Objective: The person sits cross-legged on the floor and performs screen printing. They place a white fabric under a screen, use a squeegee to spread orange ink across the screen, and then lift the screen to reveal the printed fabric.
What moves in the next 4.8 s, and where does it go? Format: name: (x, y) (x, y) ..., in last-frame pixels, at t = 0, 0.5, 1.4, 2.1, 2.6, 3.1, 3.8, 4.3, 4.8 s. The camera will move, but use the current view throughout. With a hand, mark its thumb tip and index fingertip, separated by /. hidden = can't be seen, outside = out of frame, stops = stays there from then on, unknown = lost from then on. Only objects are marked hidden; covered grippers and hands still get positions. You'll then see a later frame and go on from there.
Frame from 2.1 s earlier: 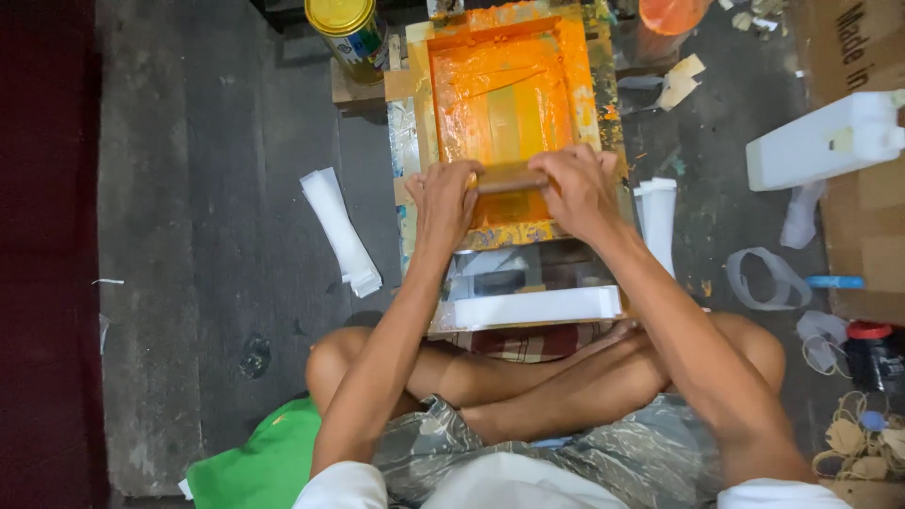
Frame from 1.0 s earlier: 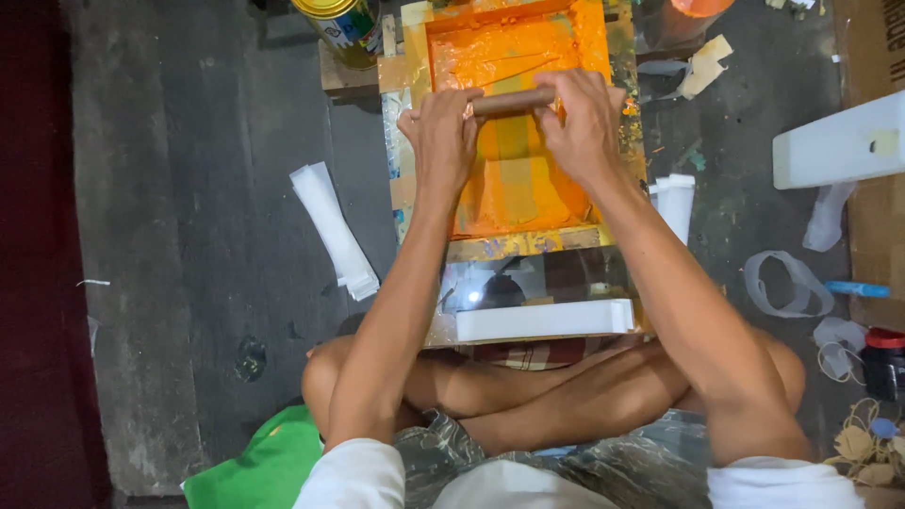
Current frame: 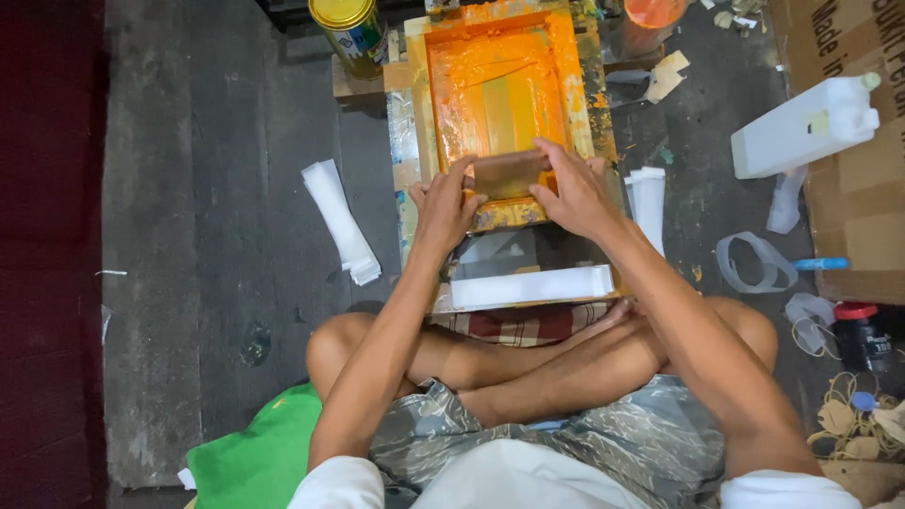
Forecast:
wooden squeegee: (508, 174) (499, 96) (507, 189) (500, 93) (502, 158) (502, 193) (578, 157) stops
orange-inked wooden screen frame: (502, 116) (502, 116) (502, 116) (502, 116) (502, 116) (502, 116) (498, 120) (495, 118) (502, 59)
left hand: (482, 198)/(475, 159) (466, 114)/(459, 71) (474, 207)/(476, 177) (457, 106)/(453, 66) (466, 165)/(477, 147) (472, 212)/(475, 182) (500, 222)/(459, 171) (442, 238)/(408, 194) (405, 154)/(348, 100)
right hand: (534, 189)/(532, 142) (521, 109)/(532, 55) (535, 198)/(532, 175) (521, 95)/(526, 75) (532, 156)/(527, 144) (520, 209)/(522, 189) (581, 180)/(596, 184) (514, 258)/(514, 256) (518, 233)/(505, 229)

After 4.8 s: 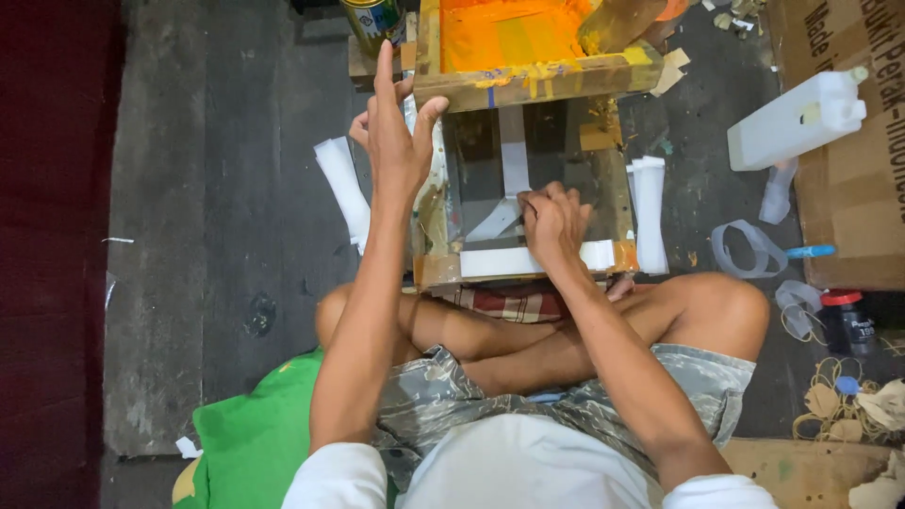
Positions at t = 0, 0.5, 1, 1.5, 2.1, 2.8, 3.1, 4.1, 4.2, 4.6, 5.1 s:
orange-inked wooden screen frame: (526, 31) (512, 89) (507, 108) stops
white fabric strip: (515, 153) (545, 202) (357, 136) (337, 176) (363, 165) (347, 194) hidden hidden hidden hidden hidden
left hand: (439, 105)/(386, 52) (464, 202)/(420, 144) (316, 194)/(309, 176) (330, 209)/(333, 205) (344, 213)/(335, 201) (345, 225)/(333, 207) (339, 221)/(334, 204) (470, 221)/(472, 215) (506, 246)/(508, 236) (519, 249)/(517, 242) (515, 220)/(514, 213)
right hand: (532, 204)/(519, 200) (607, 172)/(603, 168) (398, 125)/(382, 115) (362, 221)/(353, 214) (369, 197)/(370, 185) (363, 198)/(358, 197) (362, 199)/(357, 198) (482, 203)/(474, 190) (544, 221)/(536, 203) (565, 246)/(581, 215) (586, 213)/(585, 210)

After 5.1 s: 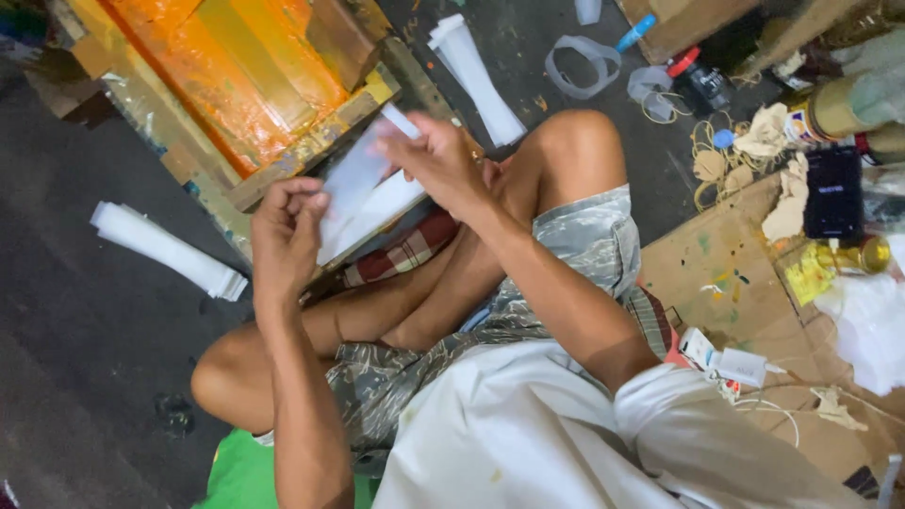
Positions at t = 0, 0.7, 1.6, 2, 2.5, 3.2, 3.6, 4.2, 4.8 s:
orange-inked wooden screen frame: (243, 64) (243, 64) (243, 64) (252, 67) (213, 29) outside outside outside (229, 40)
white fabric strip: (359, 168) (365, 174) (355, 215) (356, 212) (313, 173) (260, 107) (265, 100) (288, 122) hidden
left hand: (319, 193)/(315, 185) (327, 233)/(330, 230) (300, 195)/(256, 188) (278, 199)/(217, 192) (197, 188)/(169, 189) (68, 112)/(32, 115) (58, 106)/(22, 109) (156, 155)/(123, 158) (269, 197)/(211, 189)
right hand: (370, 148)/(374, 142) (343, 188)/(340, 177) (405, 226)/(393, 235) (419, 219)/(407, 226) (363, 194)/(333, 195) (333, 179)/(305, 154) (337, 182)/(314, 155) (368, 177)/(339, 164) (362, 80)/(381, 27)

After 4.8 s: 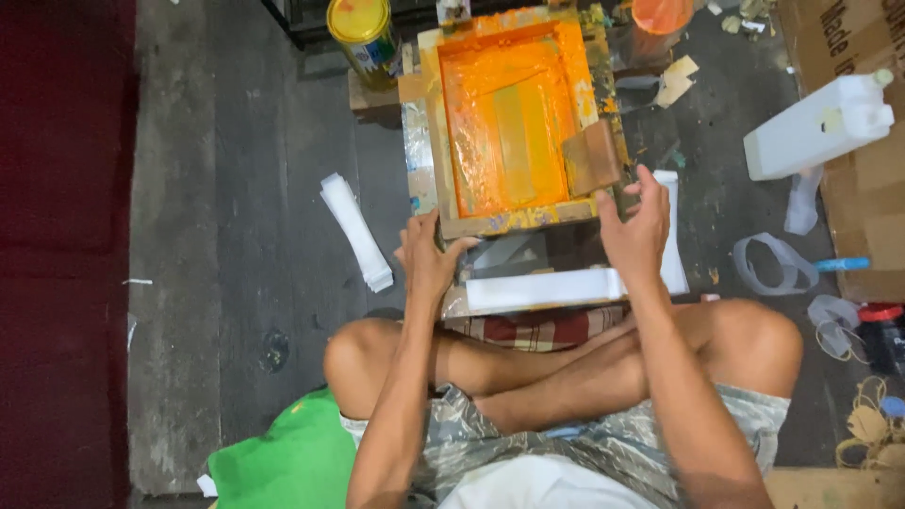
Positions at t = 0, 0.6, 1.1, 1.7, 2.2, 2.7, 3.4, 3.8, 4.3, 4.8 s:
wooden squeegee: (591, 157) (506, 99) (514, 169) (515, 148) (507, 104) (519, 183) (506, 104) (508, 114) (518, 190) (511, 153)
left hand: (476, 242)/(438, 213) (482, 123)/(464, 84) (483, 181)/(479, 137) (491, 175)/(473, 131) (475, 110)/(483, 97) (484, 189)/(492, 177) (487, 131)/(470, 95) (477, 118)/(485, 106) (483, 198)/(491, 185) (489, 179)/(471, 143)
right hand: (601, 198)/(639, 171) (522, 109)/(515, 92) (531, 176)/(519, 160) (534, 163)/(542, 113) (525, 104)/(521, 95) (540, 180)/(535, 174) (529, 121)/(537, 67) (529, 112)/(520, 103) (543, 191)/(536, 180) (531, 171)/(540, 123)

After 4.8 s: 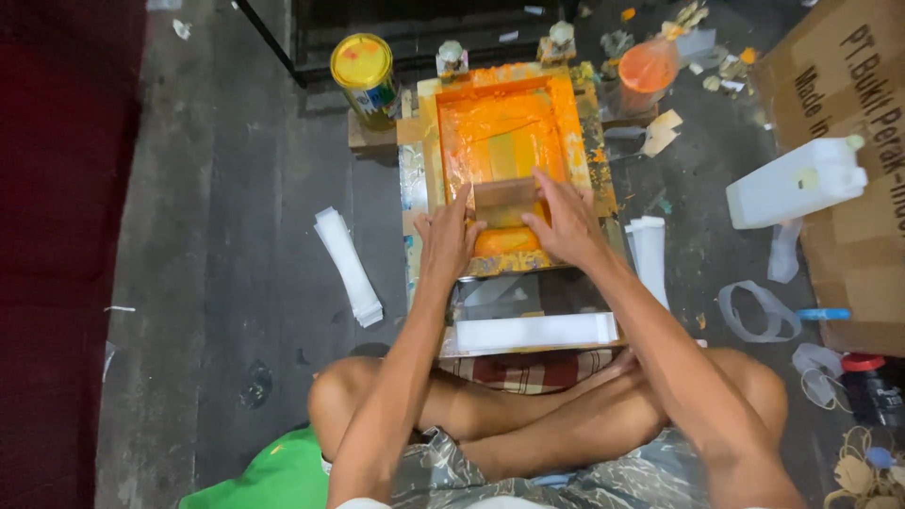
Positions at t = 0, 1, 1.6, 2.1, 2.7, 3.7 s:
wooden squeegee: (505, 199) (510, 232) (502, 189) (501, 154) (510, 244) (503, 161)
left hand: (482, 222)/(467, 188) (477, 235)/(484, 223) (481, 213)/(467, 174) (469, 155)/(478, 146) (476, 254)/(482, 229) (470, 165)/(480, 155)
right hand: (525, 217)/(533, 171) (532, 226)/(526, 225) (522, 202)/(530, 156) (518, 150)/(513, 141) (533, 249)/(529, 233) (526, 159)/(517, 153)

